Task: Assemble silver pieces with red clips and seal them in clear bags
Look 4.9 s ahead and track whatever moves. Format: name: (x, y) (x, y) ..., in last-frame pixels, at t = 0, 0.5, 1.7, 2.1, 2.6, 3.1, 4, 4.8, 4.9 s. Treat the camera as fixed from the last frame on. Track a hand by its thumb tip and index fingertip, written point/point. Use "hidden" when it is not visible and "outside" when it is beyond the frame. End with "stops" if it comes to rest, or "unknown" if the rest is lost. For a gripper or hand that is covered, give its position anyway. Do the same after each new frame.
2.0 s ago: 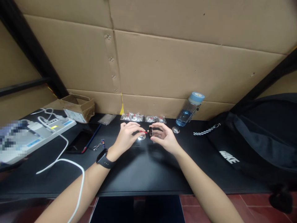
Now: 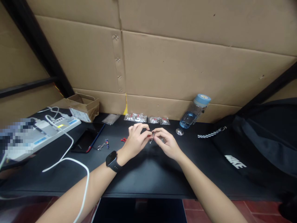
silver disc: (152, 137) (152, 148) (150, 151) (150, 151) (150, 151) (150, 151) (149, 151) (155, 134) (156, 133)
red clip: (152, 136) (153, 146) (150, 150) (150, 150) (150, 150) (150, 150) (150, 151) (156, 134) (157, 133)
left hand: (150, 135)/(151, 136) (151, 141)/(150, 141) (136, 131)/(132, 132) (133, 135)/(129, 136) (131, 134)/(129, 135) (133, 132)/(132, 132) (146, 135)/(145, 137) (144, 133)/(145, 134) (145, 133)/(146, 134)
right hand: (155, 138)/(153, 140) (157, 146)/(157, 148) (173, 129)/(172, 127) (177, 133)/(175, 128) (179, 133)/(175, 129) (179, 134)/(177, 129) (151, 151)/(151, 151) (159, 135)/(158, 135) (160, 133)/(159, 134)

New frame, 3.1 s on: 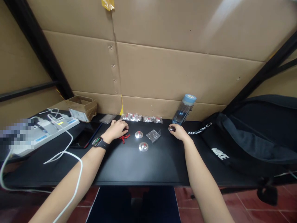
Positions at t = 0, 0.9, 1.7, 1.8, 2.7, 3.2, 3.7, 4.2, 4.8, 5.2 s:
silver disc with red clip: (139, 134) (139, 135) (140, 131) (141, 131) (144, 129) (143, 130) (160, 120) (159, 136) (156, 139) (151, 139)
silver disc: (143, 147) (142, 147) (147, 131) (148, 130) (147, 130) (145, 131) (162, 120) (160, 135) (157, 138) (152, 138)
red clip: (144, 146) (144, 146) (149, 130) (150, 130) hidden hidden hidden (161, 134) (158, 137) (154, 138)
small clear plastic bag: (153, 136) (153, 136) (153, 136) (153, 136) (153, 136) (153, 136) (154, 135) (149, 133) (147, 131) (147, 131)
left hand: (128, 130)/(127, 130) (140, 132)/(139, 133) (137, 130)/(138, 130) (138, 129)/(139, 130) (143, 129)/(143, 130) (143, 129)/(143, 130) (152, 145)/(155, 136) (150, 147)/(154, 141) stops
right hand: (172, 131)/(169, 126) (144, 146)/(144, 145) (150, 130)/(150, 131) (151, 129)/(151, 130) (149, 129)/(148, 130) (147, 131)/(144, 125) (159, 125)/(160, 117) (160, 139)/(159, 135) (156, 140)/(156, 138) (156, 141)/(154, 138)

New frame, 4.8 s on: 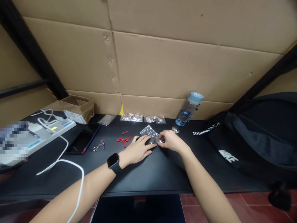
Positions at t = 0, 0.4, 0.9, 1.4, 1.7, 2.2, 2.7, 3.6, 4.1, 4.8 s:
silver disc with red clip: (160, 141) (154, 141) (152, 138) (149, 133) (149, 131) (150, 132) (150, 134) stops
silver disc: (160, 140) (155, 140) (153, 137) (149, 132) (150, 131) (150, 131) (151, 134) stops
left hand: (151, 151)/(157, 145) (151, 151)/(157, 145) (150, 151)/(156, 145) (149, 152)/(156, 146) (146, 152)/(153, 147) (144, 139)/(146, 137) (144, 136)/(144, 138) (144, 136)/(147, 133) (143, 140)/(148, 135) (143, 135)/(145, 134)
right hand: (160, 143)/(159, 140) (159, 143)/(157, 140) (153, 140)/(156, 138) (153, 135)/(158, 134) (152, 134)/(156, 133) (158, 138)/(156, 134) (155, 136)/(155, 137) (155, 138)/(154, 132) (156, 138)/(150, 134) (153, 133)/(151, 134)

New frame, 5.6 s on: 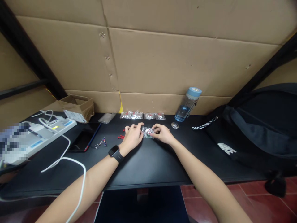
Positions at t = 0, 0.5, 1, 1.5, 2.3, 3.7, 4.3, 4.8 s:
silver disc with red clip: (148, 133) (152, 121) hidden hidden hidden hidden hidden hidden
silver disc: (148, 132) (152, 121) hidden hidden hidden hidden hidden hidden
small clear plastic bag: (148, 132) (151, 121) (148, 114) (155, 114) (160, 116) stops
small clear plastic bag: hidden hidden hidden hidden (108, 116) (149, 128) (147, 126) (147, 126)
left hand: (142, 132)/(144, 125) (137, 128)/(138, 121) (135, 129)/(137, 124) (132, 126)/(134, 124) (105, 119)/(107, 114) (148, 134)/(149, 131) (125, 129)/(125, 129) (127, 126)/(127, 126)
right hand: (150, 135)/(152, 131) (153, 123)/(156, 120) (146, 114)/(148, 112) (154, 115)/(153, 114) (179, 122)/(178, 121) (174, 125)/(174, 123) (174, 128)/(172, 123) (175, 128)/(174, 124)

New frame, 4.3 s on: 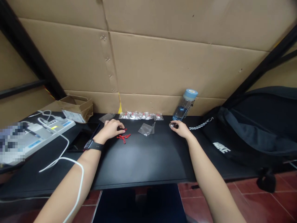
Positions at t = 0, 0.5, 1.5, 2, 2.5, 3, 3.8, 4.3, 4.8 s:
silver disc: (173, 125) (175, 125) (151, 130) (151, 133) (150, 134) (149, 136) (148, 136) (147, 134) (145, 142)
red clip: (126, 129) (127, 126) (147, 133) (150, 134) (150, 135) (149, 135) (148, 136) (148, 134) (147, 141)
left hand: (124, 130)/(124, 129) (126, 126)/(126, 127) (147, 130)/(146, 132) (150, 132)/(149, 135) (148, 135)/(148, 137) (147, 134)/(148, 136) (147, 135)/(148, 137) (146, 133)/(147, 133) (137, 129)/(139, 127)
right hand: (172, 128)/(170, 123) (173, 128)/(172, 124) (152, 137)/(152, 125) (151, 139)/(150, 127) (151, 140)/(149, 128) (150, 141)/(148, 129) (149, 141)/(147, 129) (152, 135)/(149, 131) (151, 139)/(149, 140)

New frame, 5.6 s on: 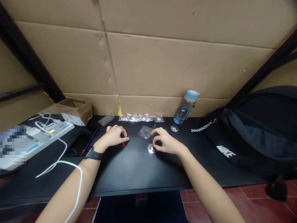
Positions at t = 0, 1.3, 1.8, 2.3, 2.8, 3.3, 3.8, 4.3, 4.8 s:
silver disc: (174, 128) (174, 128) (174, 128) (174, 128) (176, 128) (176, 126) (158, 127) (151, 120) (149, 128)
red clip: hidden hidden hidden hidden (129, 137) (134, 132) (137, 128) (147, 121) (147, 126)
right hand: (154, 146)/(155, 147) (175, 127)/(173, 125) (176, 127)/(174, 124) (174, 127)/(173, 126) (174, 130)/(173, 127) (172, 129)/(172, 124) (161, 131)/(159, 123) (149, 122)/(152, 114) (147, 130)/(150, 122)

